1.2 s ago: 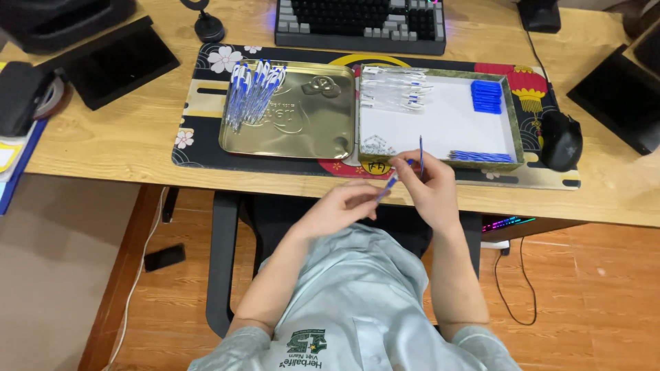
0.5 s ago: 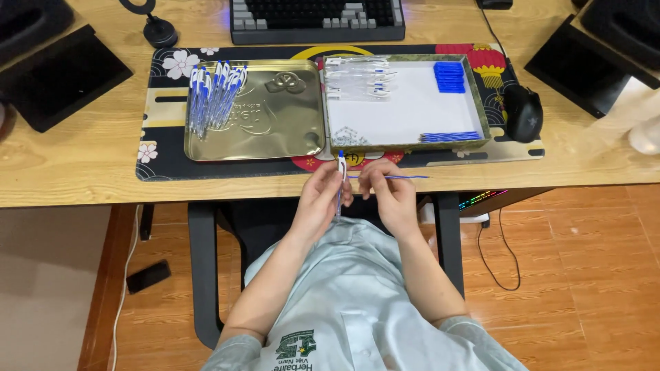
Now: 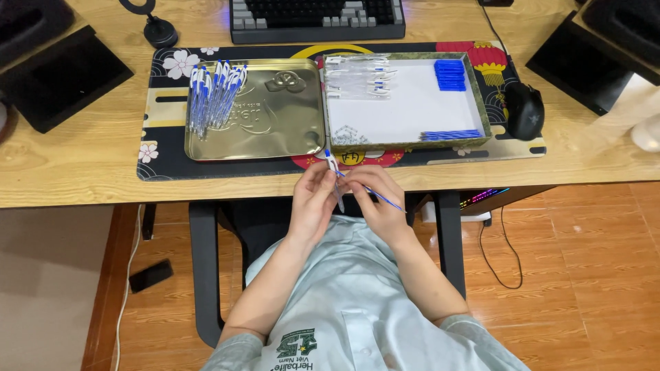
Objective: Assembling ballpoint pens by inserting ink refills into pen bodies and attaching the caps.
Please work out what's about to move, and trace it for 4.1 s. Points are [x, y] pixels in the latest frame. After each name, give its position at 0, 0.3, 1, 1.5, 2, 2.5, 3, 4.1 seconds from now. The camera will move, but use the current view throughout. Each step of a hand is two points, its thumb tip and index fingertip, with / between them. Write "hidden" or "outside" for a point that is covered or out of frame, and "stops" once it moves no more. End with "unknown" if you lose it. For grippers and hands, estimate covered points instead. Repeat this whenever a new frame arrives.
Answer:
clear pen body with white clip: [336, 181] [336, 170] [339, 182] [345, 189] [356, 198] [340, 196] [340, 205] [312, 193]
blue ink refill: [373, 193] [369, 201] [401, 168] [386, 173] [414, 179] [395, 182] [396, 190] hidden
small blue pen cap: [328, 154] [323, 156] [352, 169] [364, 177] [376, 186] [366, 188] [368, 193] [338, 177]
left hand: [331, 171]/[335, 161] [331, 172]/[333, 162] [350, 186]/[339, 170] [357, 187]/[355, 173] [361, 201]/[369, 190] [357, 194]/[359, 187] [355, 199]/[357, 195] [332, 177]/[335, 162]
right hand: [349, 180]/[344, 179] [342, 182]/[338, 178] [394, 164]/[374, 175] [362, 177]/[365, 170] [381, 181]/[382, 175] [370, 185]/[372, 178] [370, 183]/[372, 181] [342, 187]/[340, 174]

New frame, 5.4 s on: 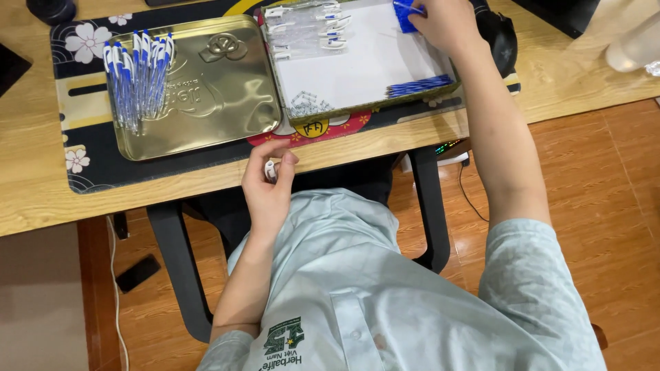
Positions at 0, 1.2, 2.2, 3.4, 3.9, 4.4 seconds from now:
blue ink refill: [409, 8] [397, 23] [502, 30] [487, 34] [483, 40] [478, 40]
black computer mouse: [497, 43] [497, 43] [493, 41] [483, 40] stops
left hand: [288, 154]/[287, 145] [286, 154]/[286, 143] [326, 174]/[336, 177] [306, 165]/[320, 173] stops
right hand: [413, 16]/[419, 17] [402, 22]/[417, 14] [481, 34]/[507, 16] [472, 43]/[491, 13] stops

